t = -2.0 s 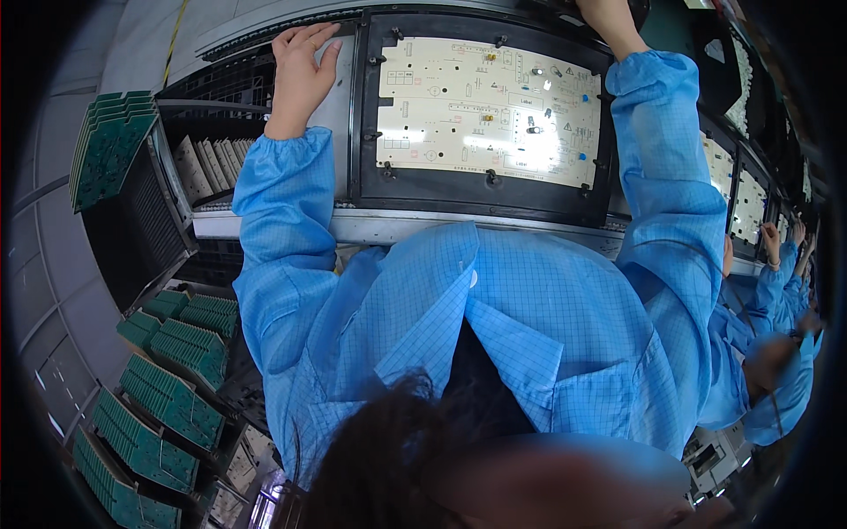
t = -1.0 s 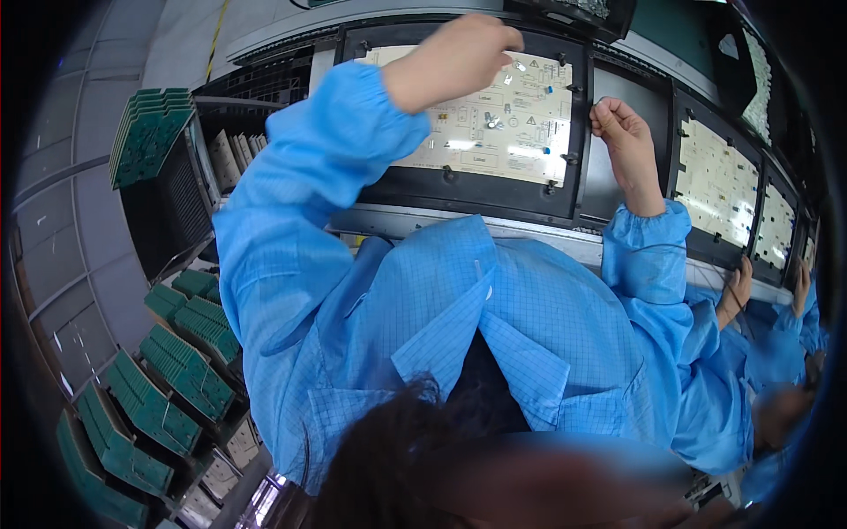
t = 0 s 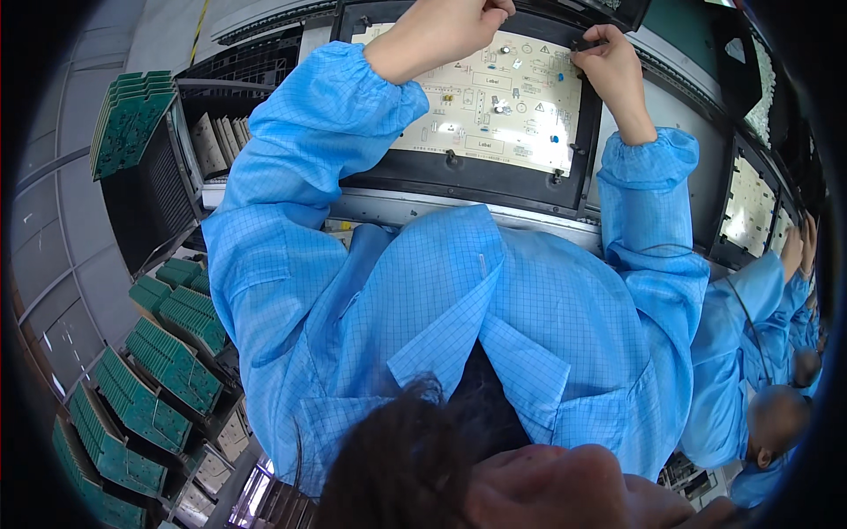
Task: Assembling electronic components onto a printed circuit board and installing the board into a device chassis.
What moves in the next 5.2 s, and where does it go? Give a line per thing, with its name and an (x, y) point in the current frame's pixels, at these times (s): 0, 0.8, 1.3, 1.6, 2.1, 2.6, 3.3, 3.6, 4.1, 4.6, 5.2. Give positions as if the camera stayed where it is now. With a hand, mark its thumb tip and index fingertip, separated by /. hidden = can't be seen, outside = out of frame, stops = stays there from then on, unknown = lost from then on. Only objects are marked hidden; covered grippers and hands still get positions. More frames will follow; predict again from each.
left hand: (502, 11)/(507, 8) (481, 10)/(484, 8) (503, 13)/(503, 12) (540, 33)/(540, 31) (555, 48)/(555, 47) (544, 62)/(543, 57) (529, 60)/(530, 56) (538, 32)/(541, 31) (561, 46)/(560, 46) (562, 49)/(554, 47) (553, 54)/(556, 51)
right hand: (575, 52)/(586, 36) (581, 55)/(589, 41) (525, 61)/(524, 46) (596, 45)/(599, 42) (636, 74)/(631, 69) (605, 63)/(604, 59) (582, 58)/(590, 48) (535, 90)/(534, 81) (524, 118)/(523, 104) (524, 120)/(520, 106) (540, 121)/(537, 106)

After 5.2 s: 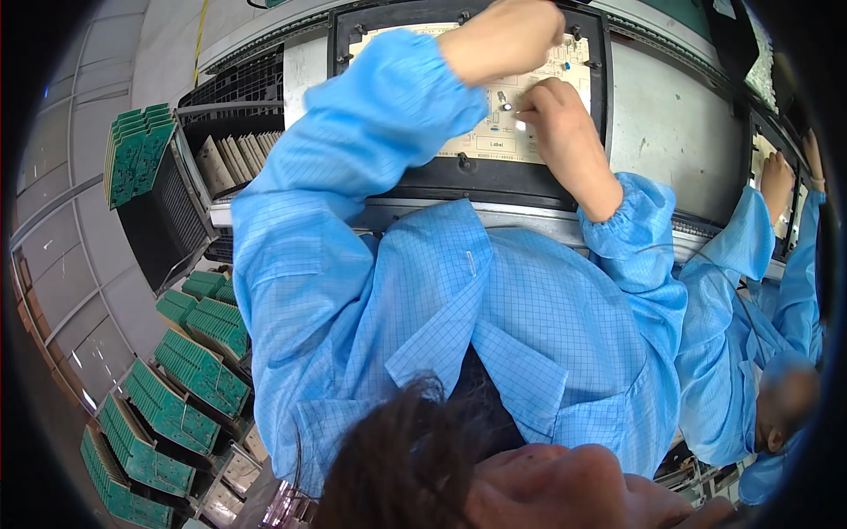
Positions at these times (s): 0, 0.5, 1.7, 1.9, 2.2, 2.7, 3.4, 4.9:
black carrier tray with cream circuit board: (492, 108) (492, 108) (492, 108) (492, 108) (492, 108) (492, 108) (492, 108) (503, 85)
left hand: (542, 39)/(544, 35) (493, 92)/(504, 87) (564, 103)/(565, 96) (568, 109)/(568, 105) (570, 107)/(566, 106) (573, 102)/(572, 96) (532, 96)/(539, 92) (597, 114)/(594, 104)
right hand: (536, 111)/(531, 96) (584, 107)/(585, 102) outside outside outside outside (608, 111)/(608, 105) (628, 132)/(638, 113)

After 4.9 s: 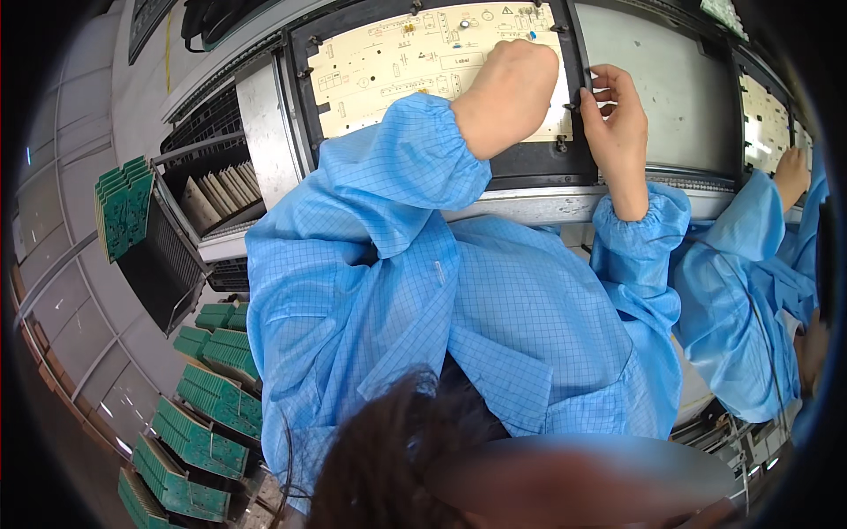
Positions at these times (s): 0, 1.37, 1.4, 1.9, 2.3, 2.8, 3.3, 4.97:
black carrier tray with cream circuit board: (434, 71) hidden hidden hidden hidden (604, 120) stops
black carrier tray with cutouts: hidden (311, 366) (313, 369) (301, 418) (236, 381) (315, 167) (339, 117) (352, 116)
left hand: (544, 78)/(540, 68) (347, 395)/(357, 388) (349, 396)/(359, 389) (322, 426)/(320, 429) (285, 382)/(270, 391) (186, 244)/(247, 204) (221, 164)/(266, 160) (117, 186)/(114, 198)
right hand: (585, 90)/(591, 68) (470, 69)/(483, 50) (468, 65)/(481, 47) (405, 75)/(392, 55) (288, 319)/(264, 285) (458, 159)/(447, 87) (474, 123)/(470, 77) (535, 115)/(526, 89)

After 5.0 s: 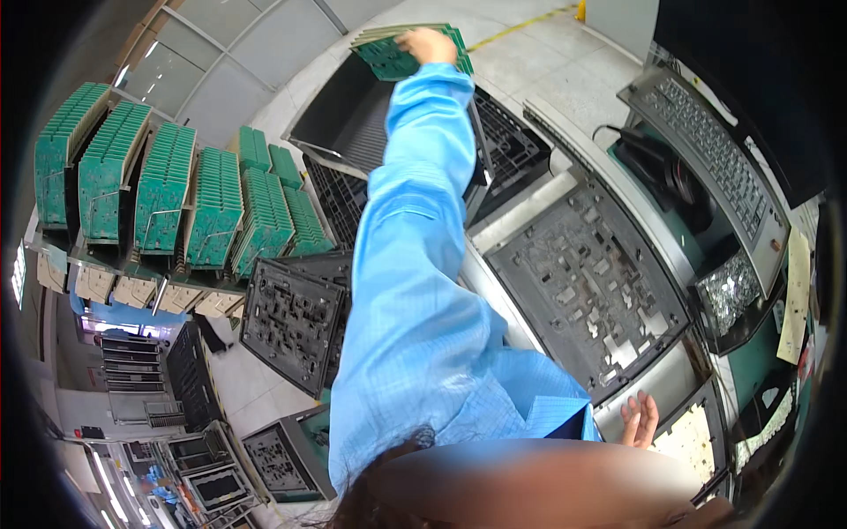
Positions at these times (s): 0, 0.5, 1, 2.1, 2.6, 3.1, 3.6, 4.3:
cream circuit board with green back: (404, 56) (480, 158) (614, 277) (598, 295) stops
left hand: (432, 39)/(416, 37) (369, 128)/(368, 111) (587, 183)/(594, 175) (573, 232)/(592, 216) (590, 211)/(607, 193) (594, 214)/(604, 207) (573, 217)/(578, 201) (547, 234)/(554, 218)
right hand: (640, 414)/(649, 397) (667, 392)/(697, 364) (673, 342)/(709, 318) (676, 342)/(690, 332) (675, 324)/(680, 331) (641, 258)/(646, 251) (612, 331)/(602, 295) (603, 353)/(612, 325)

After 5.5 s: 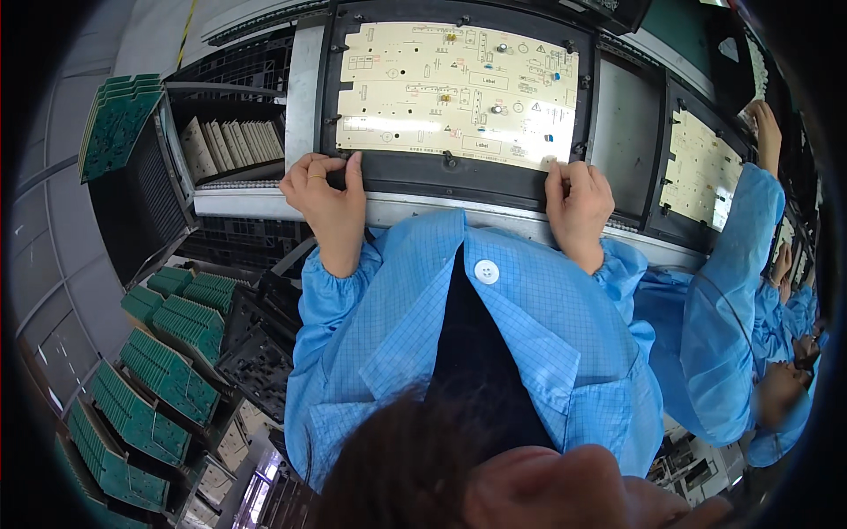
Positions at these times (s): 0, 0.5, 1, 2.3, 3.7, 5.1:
left hand: (363, 160)/(338, 159) (351, 152)/(342, 147) (345, 153)/(313, 135) (352, 144)/(329, 120) (475, 90)/(479, 73) (538, 37)/(537, 36)
right hand: (551, 167)/(559, 177) (575, 153)/(583, 141) (595, 97)/(591, 73) outside (582, 70)/(574, 68) (568, 53)/(576, 41)

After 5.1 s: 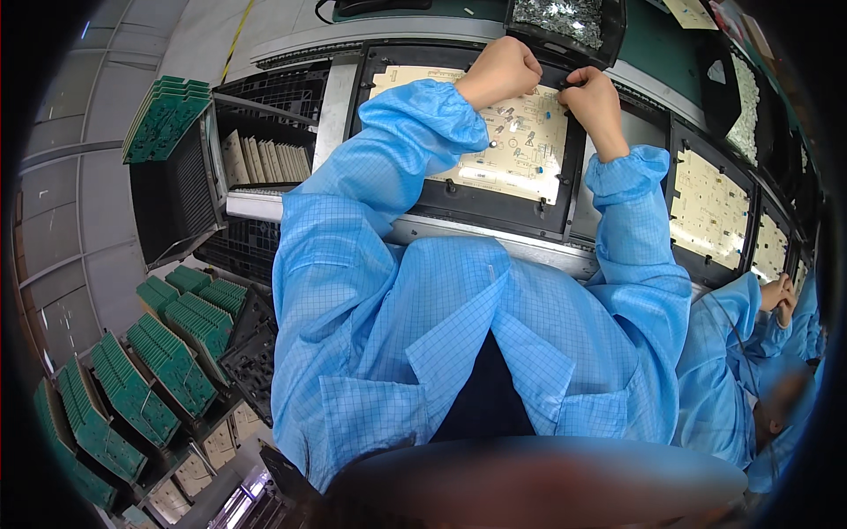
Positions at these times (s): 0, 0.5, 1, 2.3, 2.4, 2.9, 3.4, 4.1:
left hand: (535, 77)/(534, 77) (531, 74)/(533, 72) (543, 88)/(545, 84) (524, 120)/(525, 115) (522, 119)/(525, 115) (519, 85)/(522, 82) (529, 93)/(530, 93) (534, 97)/(531, 93)
right hand: (565, 93)/(574, 80) (559, 93)/(563, 87) (542, 143)/(541, 134) (571, 98)/(578, 83) (571, 98)/(579, 83) (574, 100)/(574, 89) (511, 152)/(515, 146) (558, 132)/(553, 126)

